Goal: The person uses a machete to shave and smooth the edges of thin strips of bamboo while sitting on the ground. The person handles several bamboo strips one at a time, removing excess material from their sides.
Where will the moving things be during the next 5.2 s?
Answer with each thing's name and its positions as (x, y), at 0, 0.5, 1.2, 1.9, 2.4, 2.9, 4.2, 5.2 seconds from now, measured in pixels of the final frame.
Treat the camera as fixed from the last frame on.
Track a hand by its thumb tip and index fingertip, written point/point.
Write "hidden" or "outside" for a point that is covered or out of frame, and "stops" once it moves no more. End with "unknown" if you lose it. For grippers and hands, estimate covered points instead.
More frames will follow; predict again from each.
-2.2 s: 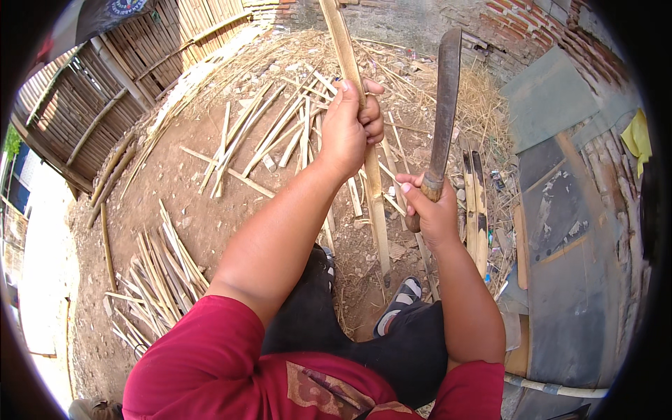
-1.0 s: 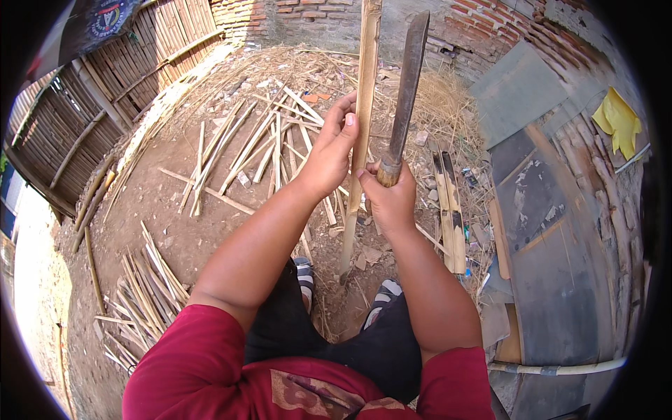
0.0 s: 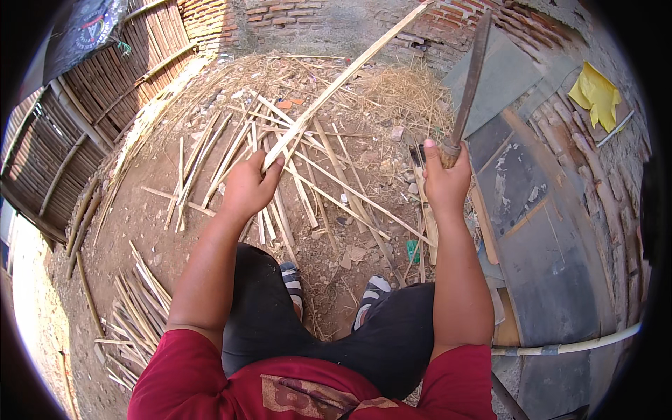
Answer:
machete with wooden handle: (466, 102) (329, 161) (375, 141) (365, 152) (392, 139) (399, 137) (331, 161) (334, 158)
long pale bamboo strip: (307, 118) (308, 162) (316, 175) (319, 173) (313, 165) (317, 166) (318, 168) (322, 172)
left hand: (280, 162)/(266, 170) (290, 197)/(270, 204) (295, 205)/(277, 207) (297, 206)/(280, 207) (287, 195)/(270, 199) (290, 195)/(272, 198) (296, 197)/(278, 201) (289, 199)/(283, 199)
right hand: (424, 143)/(435, 142) (381, 194)/(386, 179) (402, 186)/(409, 178) (382, 198)/(398, 180) (393, 191)/(402, 184) (393, 194)/(403, 185) (372, 199)/(382, 179) (378, 198)/(385, 186)

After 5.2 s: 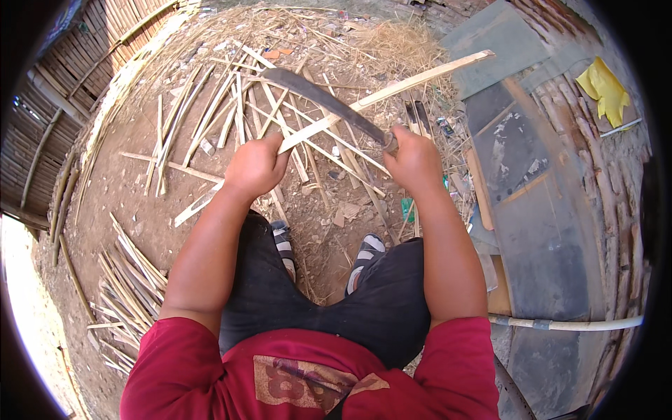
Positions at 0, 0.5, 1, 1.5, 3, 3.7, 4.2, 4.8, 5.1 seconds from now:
machete with wooden handle: (338, 108) (369, 101) (359, 116) (372, 116) (358, 109) (338, 140) (369, 107) (415, 96) (369, 104)
long pale bamboo strip: (326, 123) (325, 127) (324, 135) (322, 135) (321, 125) (343, 137) (340, 131) (335, 127) (341, 127)
left hand: (287, 152)/(279, 153) (291, 150)/(281, 151) (292, 154)/(282, 154) (287, 158)/(278, 159) (288, 159)/(281, 166) (297, 164)/(286, 167) (290, 161)/(278, 168) stops
right hand: (386, 155)/(394, 142) (404, 151)/(413, 142) (400, 158)/(407, 148) (405, 157)/(413, 146) (391, 147)/(398, 138) (394, 160)/(400, 151) (399, 160)/(408, 148) (399, 143)/(412, 136) (386, 156)/(400, 142)

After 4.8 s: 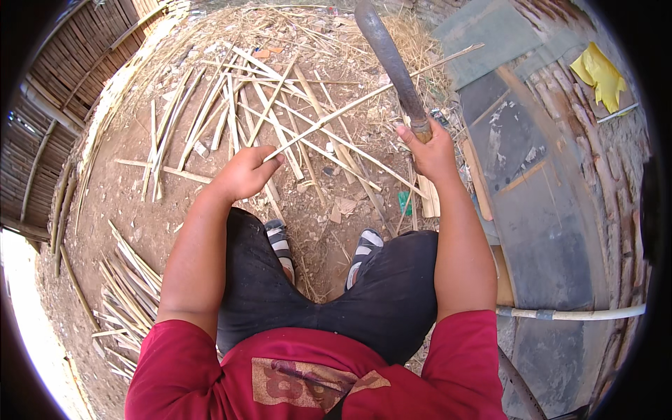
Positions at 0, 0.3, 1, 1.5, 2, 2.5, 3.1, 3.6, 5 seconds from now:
machete with wooden handle: (403, 86) (356, 96) (306, 139) (284, 162) (290, 161) (320, 106) (340, 111) (404, 82) (302, 161)
long pale bamboo strip: (323, 122) (329, 122) (290, 130) (265, 175) (263, 174) (259, 174) (256, 188) (254, 183) (257, 191)
left hand: (281, 159)/(275, 166) (281, 157)/(269, 165) (221, 185)/(211, 189) (203, 248)/(196, 252) (200, 254)/(193, 261) (197, 261)/(191, 264) (194, 270)/(189, 273) (186, 279)/(183, 284) (185, 277)/(184, 279)
right hand: (389, 134)/(403, 127) (376, 148)/(390, 133) (369, 168)/(380, 148) (355, 164)/(367, 149) (356, 167)/(366, 149) (365, 150)/(377, 138) (377, 148)/(388, 133) (406, 130)/(425, 119) (367, 171)/(372, 152)

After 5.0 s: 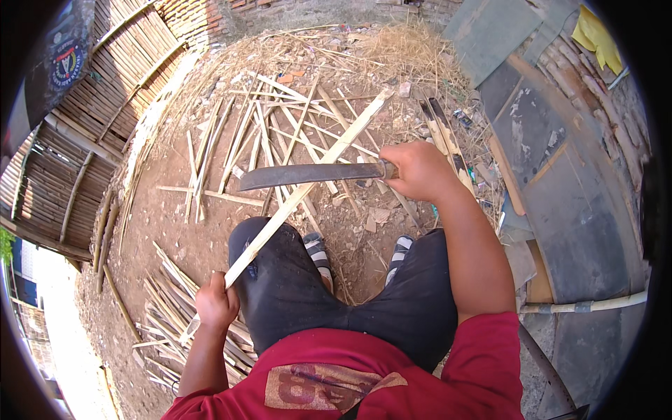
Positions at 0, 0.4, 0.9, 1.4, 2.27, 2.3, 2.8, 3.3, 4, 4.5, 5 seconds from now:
machete with wooden handle: (326, 172) (326, 142) (328, 145) (350, 114) (320, 151) (322, 157) (360, 100) (355, 105) (343, 139) (325, 165) (311, 189)
long pale bamboo strip: (291, 204) (287, 198) (288, 203) (293, 190) (294, 189) (295, 189) (292, 197) (292, 196) (293, 195) (290, 196) (298, 201)
left hand: (226, 283)/(224, 284) (226, 280)/(225, 280) (230, 276)/(226, 277) (238, 268)/(234, 270) (246, 271)/(240, 280) (246, 272)/(240, 280) (244, 275)/(239, 284) (238, 274)/(233, 278) (233, 277)/(230, 278) (234, 274)/(230, 275) (240, 272)/(235, 273)
right hand: (386, 176)/(388, 158) (376, 185)/(383, 163) (379, 185)/(385, 162) (382, 177)/(383, 157) (386, 165)/(389, 145) (391, 159)/(395, 140) (403, 142)/(411, 127) (408, 146)/(412, 130) (405, 145)/(408, 130) (392, 159)/(391, 141) (377, 174)/(374, 159)

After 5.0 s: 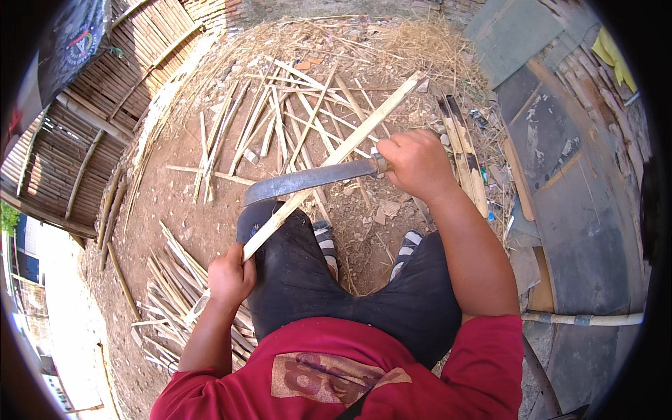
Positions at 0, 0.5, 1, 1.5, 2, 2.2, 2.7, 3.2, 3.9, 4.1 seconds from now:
machete with wooden handle: (326, 174) (324, 145) (355, 103) (357, 102) (344, 122) (344, 136) (379, 92) (393, 86) (340, 157) (371, 102)
long pale bamboo strip: (311, 186) (303, 175) (297, 175) (300, 172) (296, 173) (298, 176) (297, 170) (301, 178) (305, 184) (297, 171)
left hand: (247, 254)/(242, 255) (246, 251)/(242, 250) (245, 252)/(240, 252) (243, 254)/(240, 252) (235, 255)/(232, 248) stops
right hand: (393, 165)/(392, 148) (389, 156)/(394, 141) (402, 146)/(408, 132) (410, 143)/(417, 130) (406, 149)/(410, 134) (402, 146)/(406, 130) (419, 137)/(425, 123) (431, 130)/(436, 116) (402, 157)/(408, 142) (414, 140)/(425, 128)

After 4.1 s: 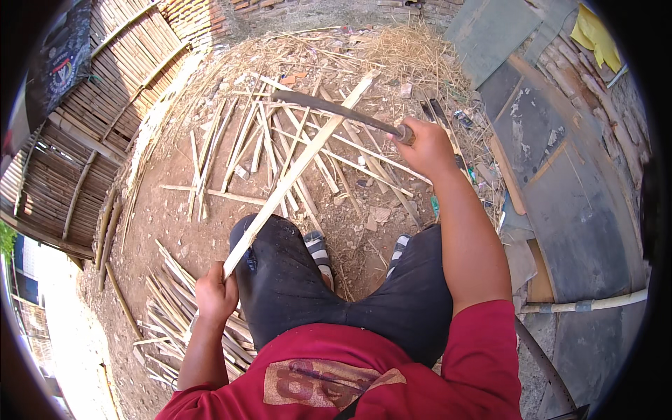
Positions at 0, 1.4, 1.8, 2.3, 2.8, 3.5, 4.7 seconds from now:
machete with wooden handle: (349, 113) (323, 85) (358, 73) (392, 83) (311, 174) (314, 162) (307, 180)
long pale bamboo strip: (284, 186) (287, 177) (306, 189) (326, 201) (312, 189) (309, 196) (308, 198)
left hand: (228, 274)/(227, 271) (235, 267)/(233, 271) (246, 273)/(240, 268) (264, 280)/(263, 290) (270, 275)/(273, 281) (281, 278)/(280, 278) (278, 285)/(272, 282)
right hand: (393, 147)/(403, 135) (348, 150)/(358, 137) (349, 146)/(358, 147) (384, 150)/(388, 146) (373, 182)/(376, 168) (371, 180)/(374, 164) (366, 181)/(370, 166)

